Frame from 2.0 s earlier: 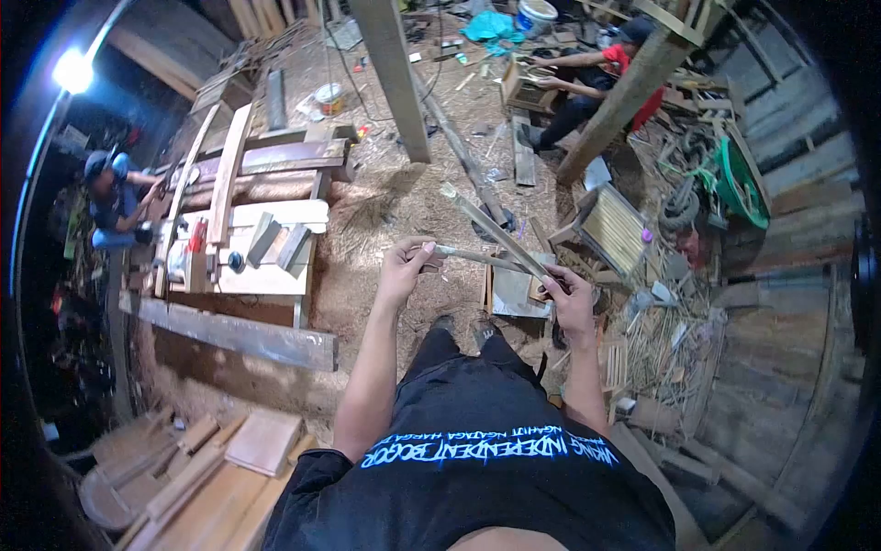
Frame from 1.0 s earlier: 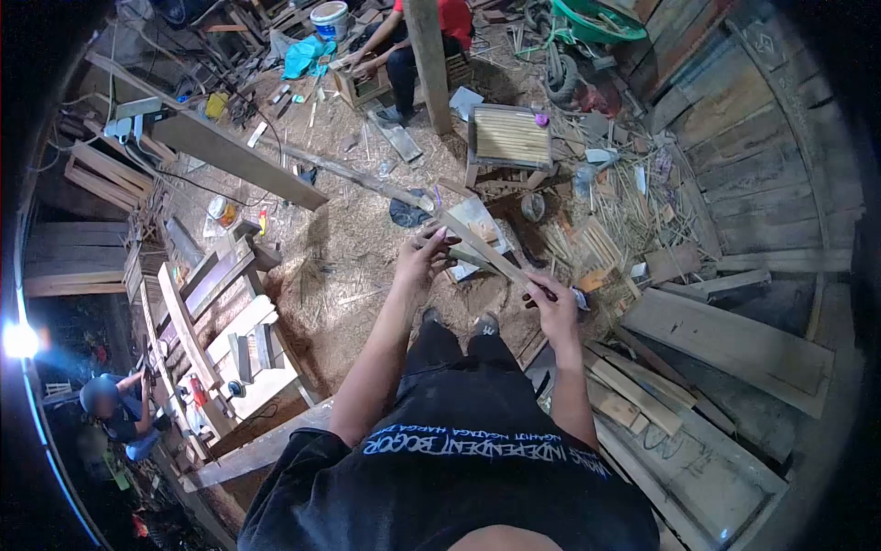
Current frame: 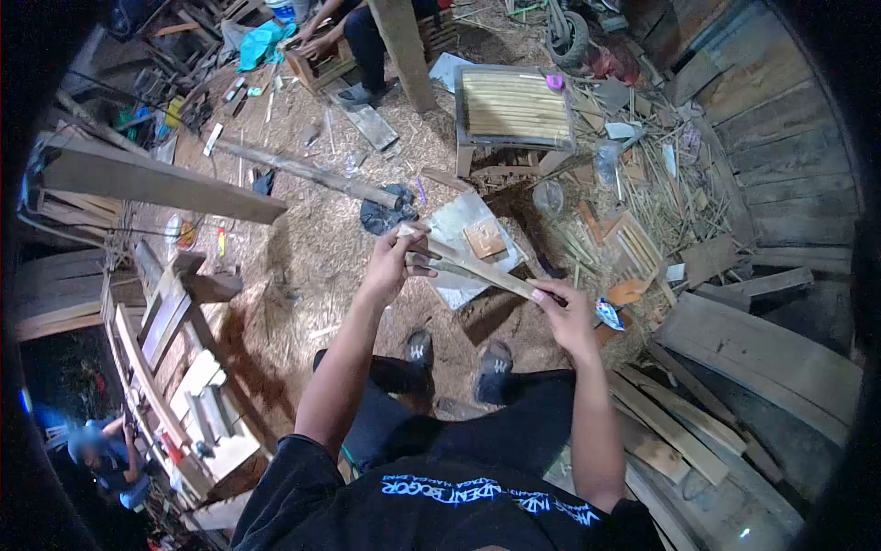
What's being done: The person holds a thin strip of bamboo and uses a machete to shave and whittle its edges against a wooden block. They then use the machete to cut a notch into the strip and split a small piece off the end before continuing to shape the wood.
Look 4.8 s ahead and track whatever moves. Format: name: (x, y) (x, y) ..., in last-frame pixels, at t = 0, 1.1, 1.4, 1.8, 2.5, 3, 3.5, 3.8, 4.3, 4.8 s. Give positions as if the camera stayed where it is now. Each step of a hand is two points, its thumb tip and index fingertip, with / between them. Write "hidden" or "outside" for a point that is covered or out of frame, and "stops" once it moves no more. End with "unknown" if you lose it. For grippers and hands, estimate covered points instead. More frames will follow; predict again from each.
wide bamboo strip: (475, 266) (447, 269) (442, 271) (443, 266) (448, 267) (451, 270) (479, 257) (484, 256) (473, 232) (455, 235)
thin bamboo strip: (457, 271) (446, 277) (442, 276) (439, 274) (450, 276) (467, 271) stops
left hand: (415, 228)/(424, 232) (411, 259)/(412, 258) (407, 261)/(407, 259) (409, 260)/(407, 259) (412, 268)/(412, 265) (413, 264)/(414, 260) (438, 265)/(439, 259) (462, 271)/(463, 262) (460, 263)/(460, 258) (458, 265)/(457, 262)
right hand: (536, 290)/(531, 277) (489, 274)/(487, 270) (490, 266)/(490, 270) (495, 265)/(497, 270) (488, 272)/(489, 265) (491, 270)/(490, 269) (510, 248)/(509, 244) (501, 247)/(501, 235) (534, 242)/(534, 243) (542, 271)/(550, 262)

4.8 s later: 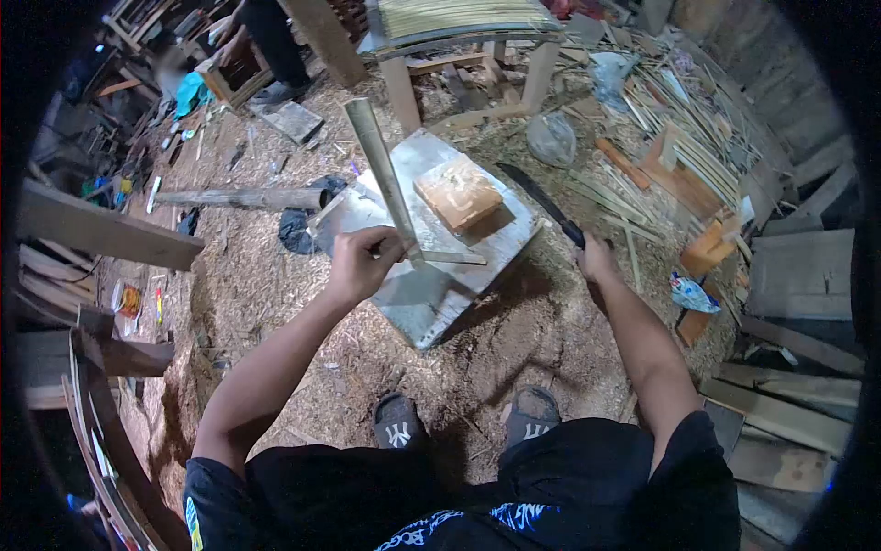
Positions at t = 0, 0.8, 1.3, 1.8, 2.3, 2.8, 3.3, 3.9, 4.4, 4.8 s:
wide bamboo strip: (385, 179) (405, 166) (411, 174) (411, 177) (402, 182) (407, 180) (411, 184) (408, 176) (410, 183) (405, 185)
machete with black handle: (546, 204) (528, 106) (389, 123) (381, 132) (361, 148) (368, 136) (358, 148) (367, 130) (357, 142) (357, 143)
right hand: (577, 248)/(586, 230) (581, 187)/(558, 201) (456, 235)/(449, 146) (437, 235)/(433, 152) (421, 246)/(408, 161) (422, 250)/(418, 137) (416, 249)/(404, 166) (425, 246)/(416, 153) (411, 246)/(401, 166) (418, 249)/(402, 172)

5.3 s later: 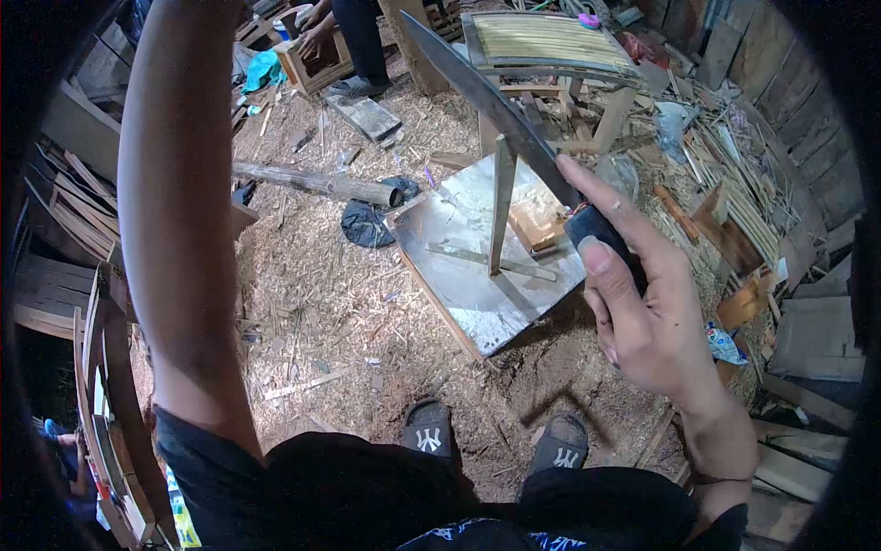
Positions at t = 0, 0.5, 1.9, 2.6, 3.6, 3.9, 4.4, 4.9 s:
wide bamboo strip: (501, 204) hidden (498, 196) (508, 200) (522, 219) (510, 206) (478, 185) (498, 188)
machete with black handle: (520, 134) hidden (512, 176) (511, 196) (497, 269) (504, 278) stops
narrow bamboo sliver: hidden hidden hidden (504, 174) (490, 244) (470, 236) (442, 196) (453, 203)

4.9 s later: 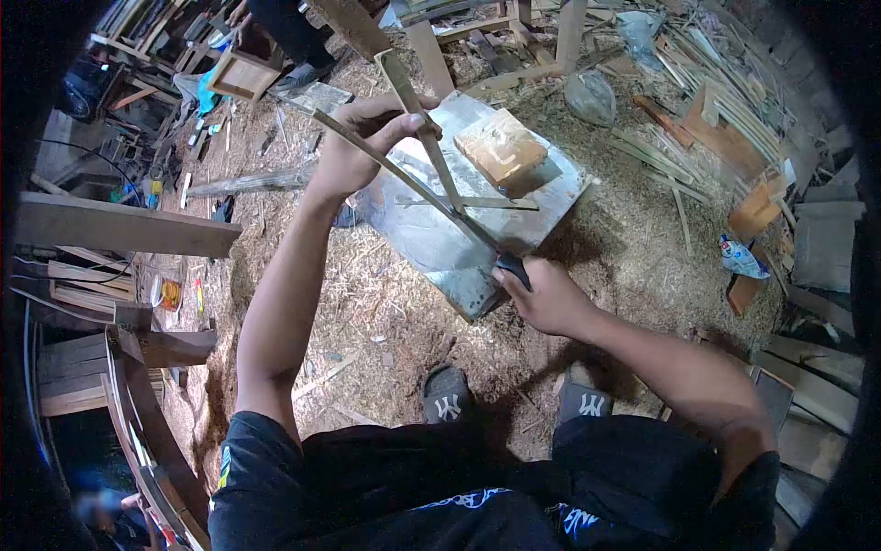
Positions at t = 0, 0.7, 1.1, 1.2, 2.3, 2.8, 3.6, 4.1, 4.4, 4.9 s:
wide bamboo strip: (427, 135) (424, 135) (443, 149) (443, 149) (439, 158) (406, 140) (430, 125) (446, 158) (450, 167) (452, 193)
thin bamboo strip: (472, 202) (472, 202) (472, 202) (472, 202) (472, 202) (472, 202) (472, 202) (472, 202) (472, 202) (448, 202)
machete with black handle: (472, 227) (489, 238) (498, 250) (500, 250) (508, 252) (545, 231) (614, 180) (624, 277) stops
narrow bamboo sliver: (388, 165) (386, 173) (417, 194) (419, 193) hidden (481, 352) stops
left hand: (418, 114)/(427, 106) (417, 106)/(424, 95) (447, 140)/(447, 126) (449, 144)/(448, 131) (439, 150)/(441, 126) (371, 101)/(382, 96) (366, 115)/(365, 111) (360, 145)/(379, 145) (376, 150)/(398, 152) (389, 181)/(390, 189)
right hand: (497, 273)/(524, 286) (526, 282)/(542, 291) (541, 295)/(542, 286) (543, 301)/(542, 289) (568, 306)/(574, 297) (602, 294)/(610, 298) (633, 226)/(629, 249) (632, 199)/(633, 198) (546, 177)/(535, 185) (538, 201)/(535, 187)

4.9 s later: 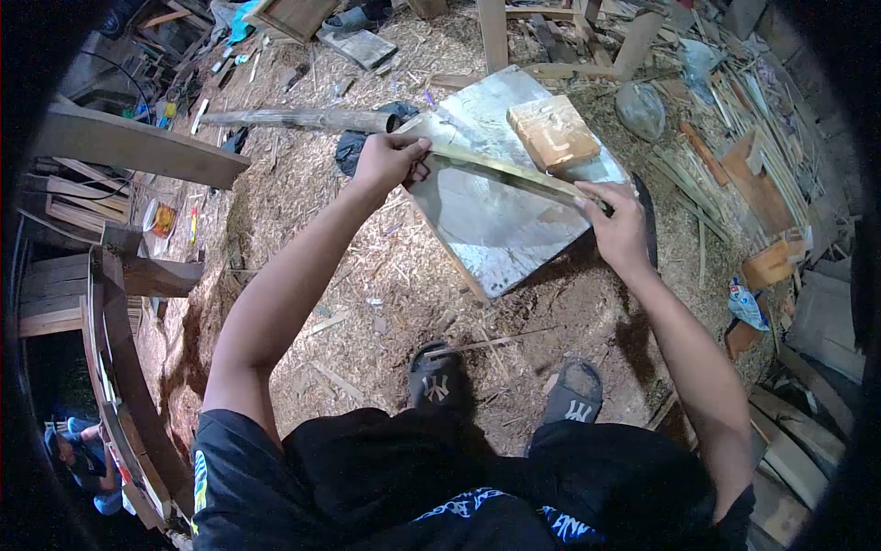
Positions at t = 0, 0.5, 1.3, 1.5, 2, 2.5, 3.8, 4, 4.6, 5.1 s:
wide bamboo strip: (496, 167) (504, 174) (513, 175) (512, 175) (510, 177) (506, 182) (524, 169) (517, 158) (516, 153) (515, 150)
thin bamboo strip: (493, 175) (503, 178) (513, 179) (512, 180) (511, 182) (507, 189) (526, 174) (519, 163) (519, 156) (511, 149)
machete with black handle: (648, 220) (648, 220) (648, 220) (648, 220) (648, 220) (648, 220) (648, 220) (648, 220) (652, 237) (652, 246)
left hand: (431, 138)/(429, 148) (428, 155)/(429, 145) (441, 160)/(437, 142) (440, 160)/(433, 146) (439, 162)/(436, 151) (433, 166)/(432, 157) (493, 167)/(487, 178) (488, 156)/(480, 167) (485, 151)/(470, 172) (491, 151)/(470, 164)
right hand: (583, 198)/(582, 182) (591, 203)/(589, 188) (591, 202)/(588, 187) (589, 205)/(587, 190) (578, 201)/(581, 188) (579, 204)/(582, 194) (589, 171)/(586, 162) (608, 161)/(607, 143) (644, 291)/(662, 281) (652, 272)/(652, 291)

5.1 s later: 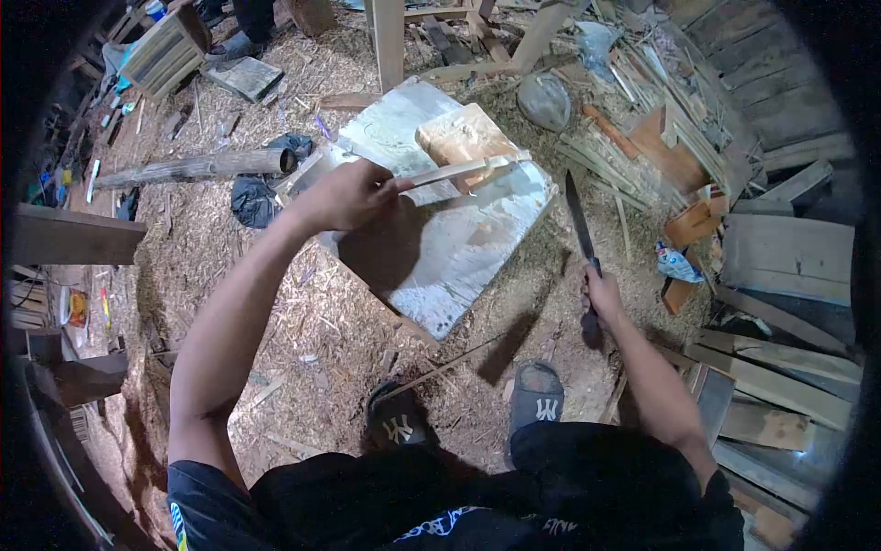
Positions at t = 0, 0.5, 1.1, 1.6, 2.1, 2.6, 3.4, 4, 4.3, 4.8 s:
machete with black handle: (584, 241) (534, 163) (496, 168) (498, 172) (501, 174) (501, 173) (545, 157) (563, 148) (516, 182) (517, 181)
left hand: (410, 181)/(385, 198) (413, 184)/(390, 200) (416, 192)/(393, 211) (422, 192)/(390, 214) (421, 194)/(390, 218) (424, 192)/(389, 220) (427, 192)/(389, 220) (424, 193)/(387, 222) stops
right hand: (583, 261)/(586, 279) (559, 232)/(555, 258) (532, 235)/(536, 253) (534, 239)/(536, 252) (532, 239)/(533, 256) (537, 237)/(538, 251) (578, 211)/(569, 261) (575, 223)/(565, 255) (549, 229)/(549, 275) (554, 222)/(555, 265)

